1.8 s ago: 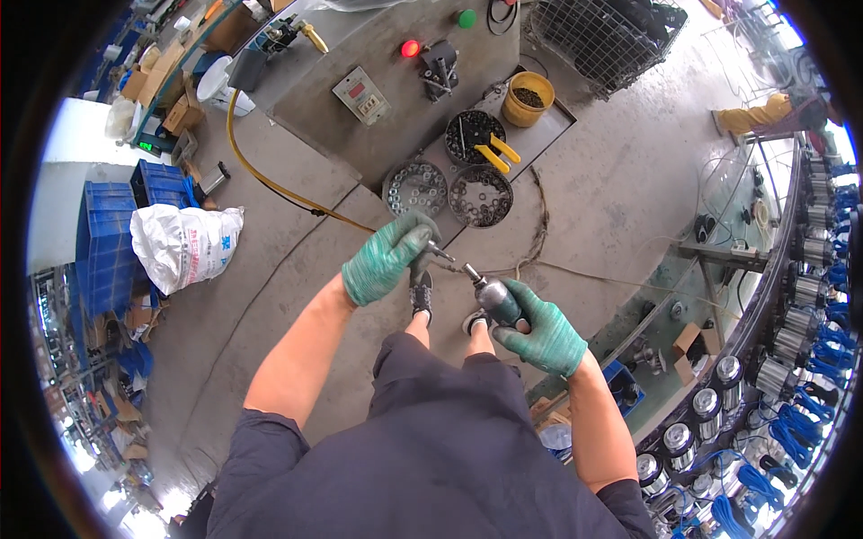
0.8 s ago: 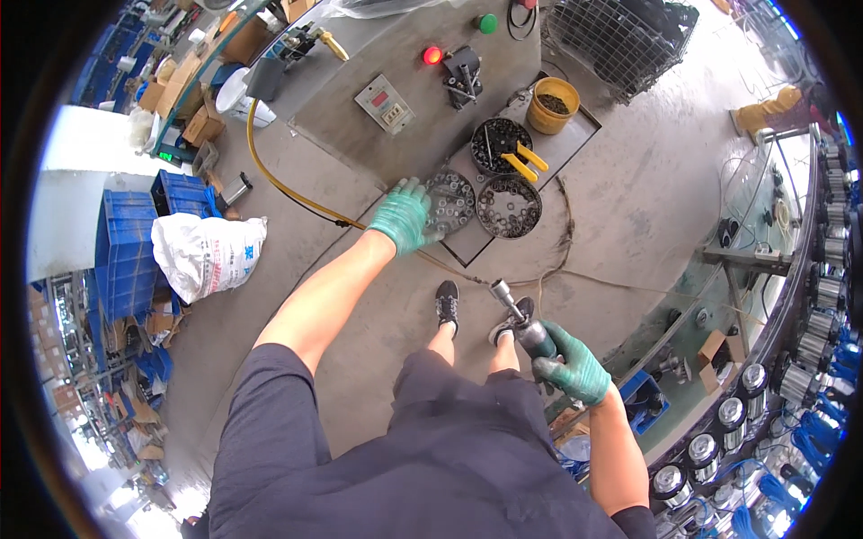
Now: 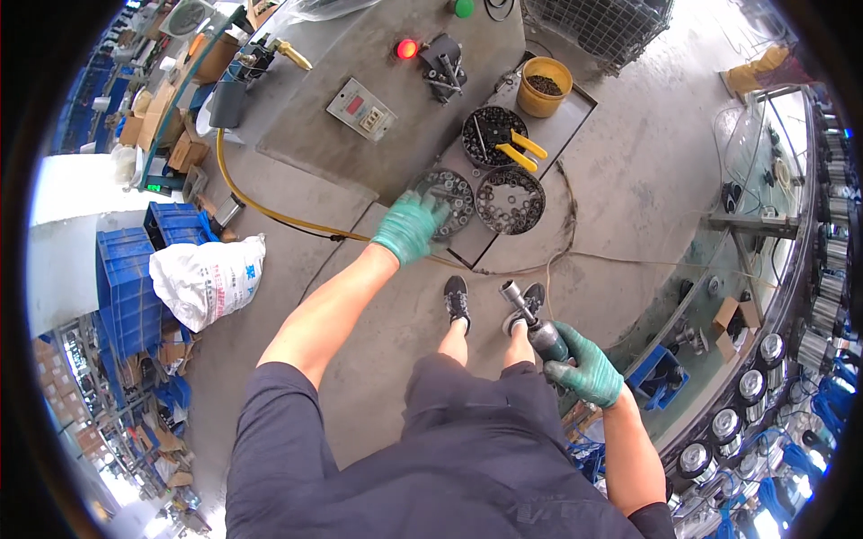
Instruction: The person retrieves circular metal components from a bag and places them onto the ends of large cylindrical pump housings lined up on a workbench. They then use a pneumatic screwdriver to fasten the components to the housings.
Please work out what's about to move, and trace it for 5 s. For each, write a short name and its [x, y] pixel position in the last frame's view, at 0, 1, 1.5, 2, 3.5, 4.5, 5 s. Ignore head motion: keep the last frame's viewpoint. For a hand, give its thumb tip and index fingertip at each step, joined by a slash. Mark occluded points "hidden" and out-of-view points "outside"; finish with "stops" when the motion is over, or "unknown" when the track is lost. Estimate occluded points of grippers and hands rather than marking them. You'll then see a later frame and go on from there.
pneumatic screwdriver with socket: [545, 338] [537, 334] [537, 331] [537, 330] [625, 333] [741, 372] [775, 306]
handful of metal nuts: hidden hidden hidden [437, 207] [409, 198] [754, 271] [789, 261]
left hand: [442, 244]/[440, 206] [458, 239]/[454, 224] [458, 238]/[450, 224] [461, 238]/[451, 221] [402, 153]/[405, 178] [766, 271]/[758, 276] [796, 273]/[787, 284]
right hand: [545, 372]/[544, 330] [537, 366]/[539, 323] [539, 361]/[540, 319] [538, 360]/[540, 318] [621, 359]/[618, 326] [741, 375]/[734, 367] [776, 302]/[772, 309]

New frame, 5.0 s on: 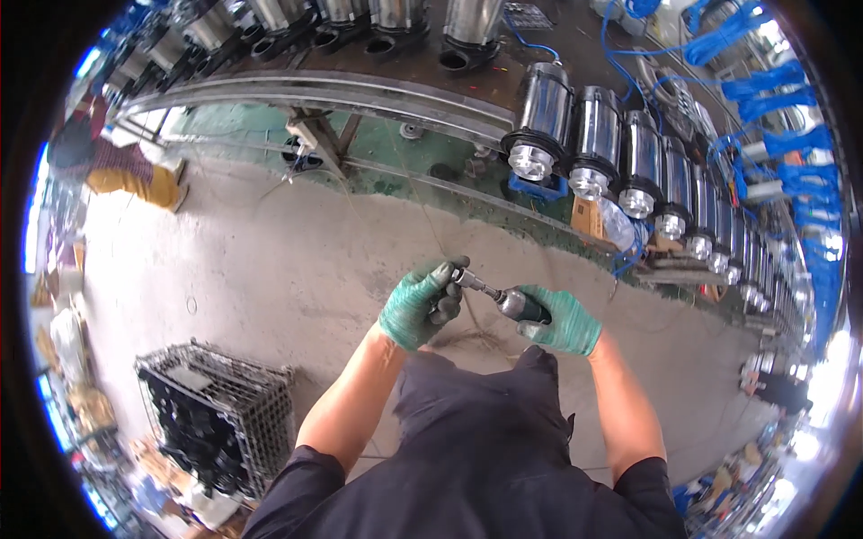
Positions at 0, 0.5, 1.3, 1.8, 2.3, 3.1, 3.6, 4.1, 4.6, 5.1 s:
pneumatic screwdriver with socket: [516, 305] [522, 313] [509, 231] [506, 205] [516, 201] [510, 205] [521, 274] [547, 305] [569, 316] [574, 297]
handful of metal nuts: [440, 305] [451, 290] hidden hidden hidden hidden [491, 183] [538, 231] hidden hidden
left hand: [443, 270]/[460, 262] [471, 257]/[492, 260] [505, 133]/[516, 120] [518, 136]/[545, 121] [517, 134]/[540, 119] [527, 117]/[534, 110] [516, 181]/[514, 193] [566, 225]/[561, 250] [578, 232]/[580, 255] [582, 243]/[579, 250]
right hand: [521, 331]/[516, 292] [518, 335]/[523, 302] [508, 239]/[515, 224] [502, 213]/[507, 205] [507, 208]/[513, 199] [495, 216]/[513, 197] [506, 292]/[531, 262] [531, 333]/[557, 295] [551, 340]/[584, 301] [553, 318]/[581, 288]

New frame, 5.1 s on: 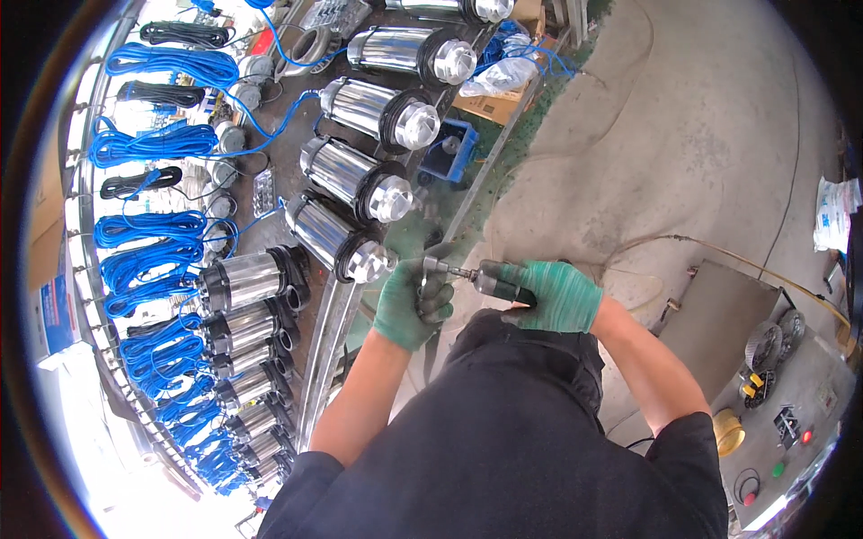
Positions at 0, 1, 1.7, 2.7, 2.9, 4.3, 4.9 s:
pneumatic screwdriver with socket: [495, 282] [430, 225] [428, 223] [508, 270] [517, 278] [659, 330] [681, 313]
handful of metal nuts: hidden hidden hidden [409, 269] [421, 274] hidden [743, 291]
left hand: [428, 262]/[449, 248] [375, 204]/[357, 172] [374, 201]/[359, 172] [408, 242]/[424, 234] [420, 237]/[439, 236] [791, 366]/[780, 365] [757, 280]/[763, 281]
right hand: [510, 316]/[484, 272] [433, 249]/[429, 210] [430, 244]/[426, 214] [519, 306]/[505, 248] [528, 316]/[512, 254] [645, 354]/[670, 303] [667, 339]/[687, 288]

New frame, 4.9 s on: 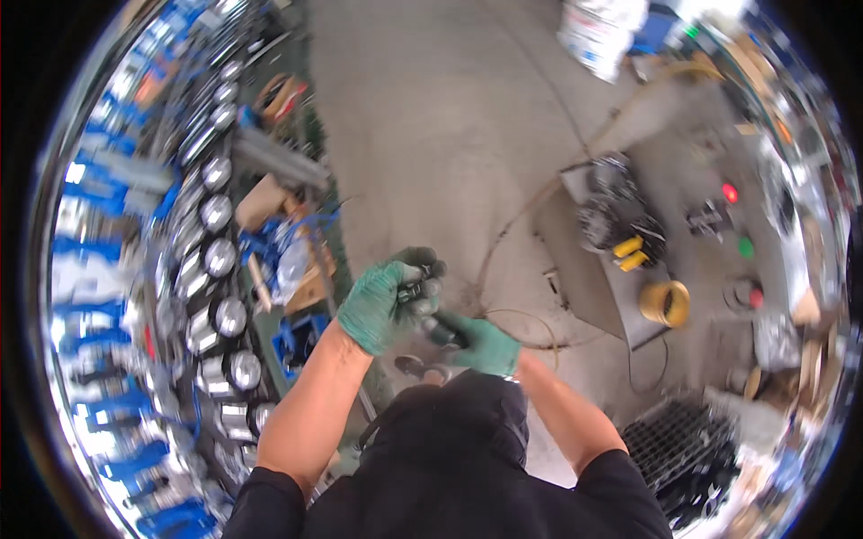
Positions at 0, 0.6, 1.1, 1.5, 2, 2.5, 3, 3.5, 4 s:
pneumatic screwdriver with socket: [444, 331] [352, 391] [333, 399] [331, 406] [340, 403] [348, 410] [329, 402] [282, 368] [275, 368]
handful of metal nuts: [413, 290] [293, 421] [286, 433] [294, 437] [294, 438] [297, 445] [291, 435] hidden hidden
left hand: [414, 269]/[429, 256] [275, 399]/[294, 386] [267, 414]/[287, 399] [278, 417]/[296, 404] [279, 415]/[294, 404] [286, 424]/[304, 418] [273, 409]/[294, 401] [238, 381]/[223, 374] [244, 378]/[226, 361]
right hand: [447, 359]/[434, 310] [375, 410]/[337, 375] [359, 412]/[318, 389] [354, 420]/[317, 396] [364, 421]/[326, 392] [373, 426]/[331, 399] [349, 416]/[317, 390] [290, 382]/[277, 360] [282, 380]/[269, 360]

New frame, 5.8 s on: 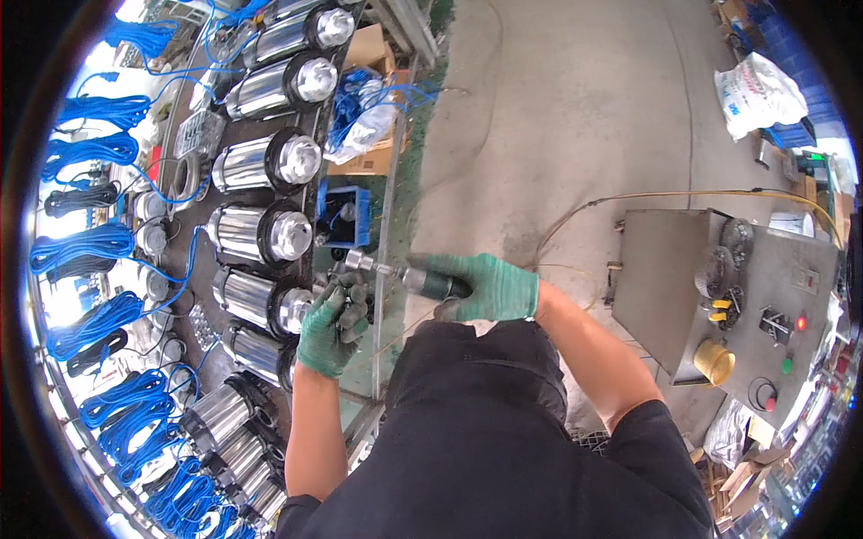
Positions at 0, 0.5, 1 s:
pneumatic screwdriver with socket: [427, 283] [481, 308] [455, 264]
handful of metal nuts: [343, 307] [370, 335] [356, 292]
left hand: [337, 291]/[353, 277] [356, 294]/[394, 270] [356, 252]/[392, 226]
right hand: [448, 314]/[416, 259] [505, 343]/[463, 281] [480, 300]/[437, 239]

